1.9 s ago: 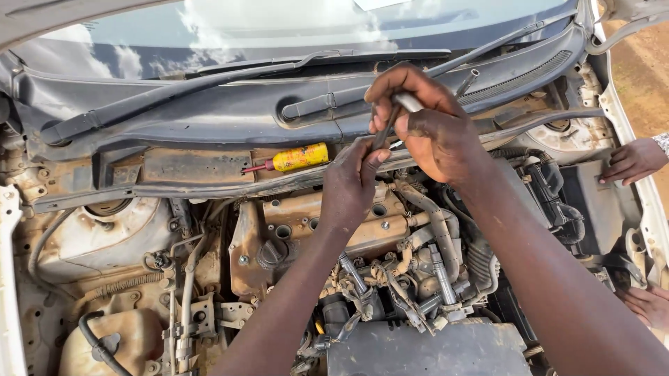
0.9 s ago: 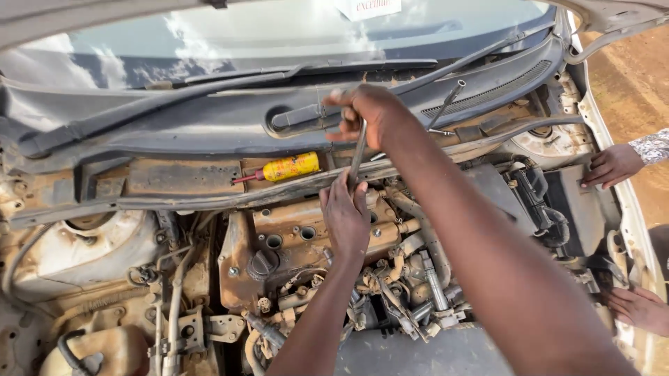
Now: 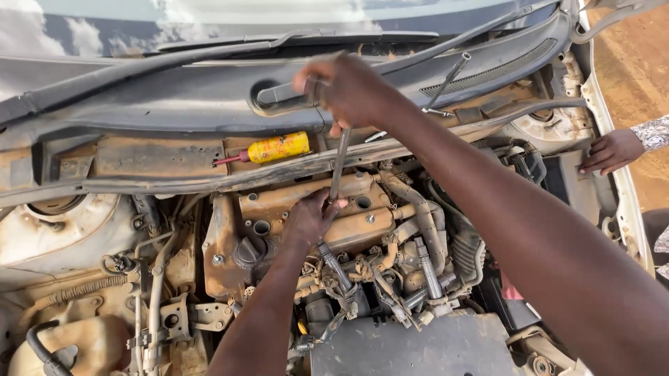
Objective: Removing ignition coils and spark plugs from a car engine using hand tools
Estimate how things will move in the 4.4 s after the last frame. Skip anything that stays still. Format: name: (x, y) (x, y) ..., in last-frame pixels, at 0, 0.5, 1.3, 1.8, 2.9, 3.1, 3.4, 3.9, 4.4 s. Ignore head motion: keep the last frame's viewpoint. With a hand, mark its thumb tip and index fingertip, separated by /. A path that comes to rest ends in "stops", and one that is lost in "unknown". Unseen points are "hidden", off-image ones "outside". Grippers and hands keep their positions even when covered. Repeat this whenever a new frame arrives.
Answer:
L-shaped metal socket wrench: (342, 148) (336, 145) (350, 145) (352, 153) (343, 148) (336, 168) (341, 143) (330, 157) (337, 151)
right hand: (301, 93)/(298, 96) (351, 131)/(332, 99) (397, 97)/(382, 95) (364, 71)/(353, 72) (387, 130)/(367, 93) (328, 126)/(314, 108) (341, 73)/(333, 68) (313, 144)/(296, 136) (296, 83)/(302, 87)

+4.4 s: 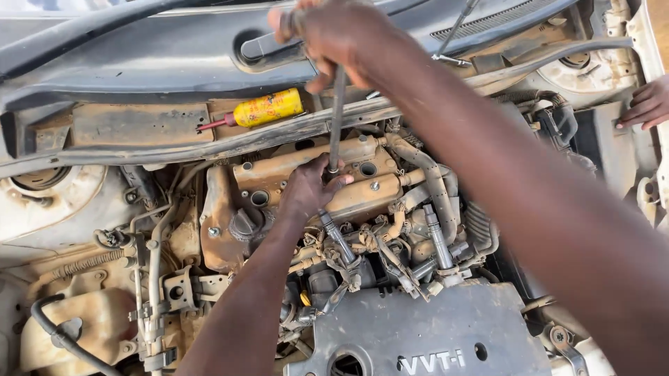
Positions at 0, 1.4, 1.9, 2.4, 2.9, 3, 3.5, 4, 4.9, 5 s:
L-shaped metal socket wrench: (338, 108) (335, 103) (353, 102) (330, 117) (335, 108) (328, 111) (336, 101) (336, 112) (340, 118) (344, 108)
left hand: (347, 177)/(338, 163) (328, 175)/(330, 156) (336, 170)/(330, 157) stops
right hand: (280, 18)/(291, 27) (342, 94)/(330, 39) (373, 5)/(373, 2) (312, 81)/(296, 66) (380, 68)/(377, 19) (338, 99)/(330, 43) (320, 8)/(316, 16) (279, 32)/(274, 34) (282, 27)/(274, 58) (313, 22)/(305, 39)

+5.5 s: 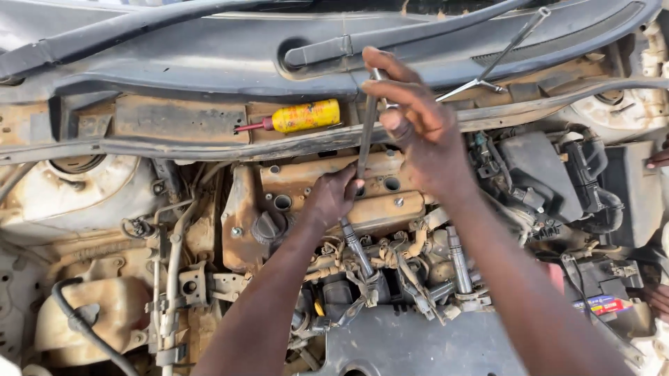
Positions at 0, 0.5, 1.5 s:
L-shaped metal socket wrench: (369, 121) (386, 123) (365, 141)
right hand: (377, 117)/(359, 95) (451, 55)/(435, 37) (351, 108)/(342, 101)

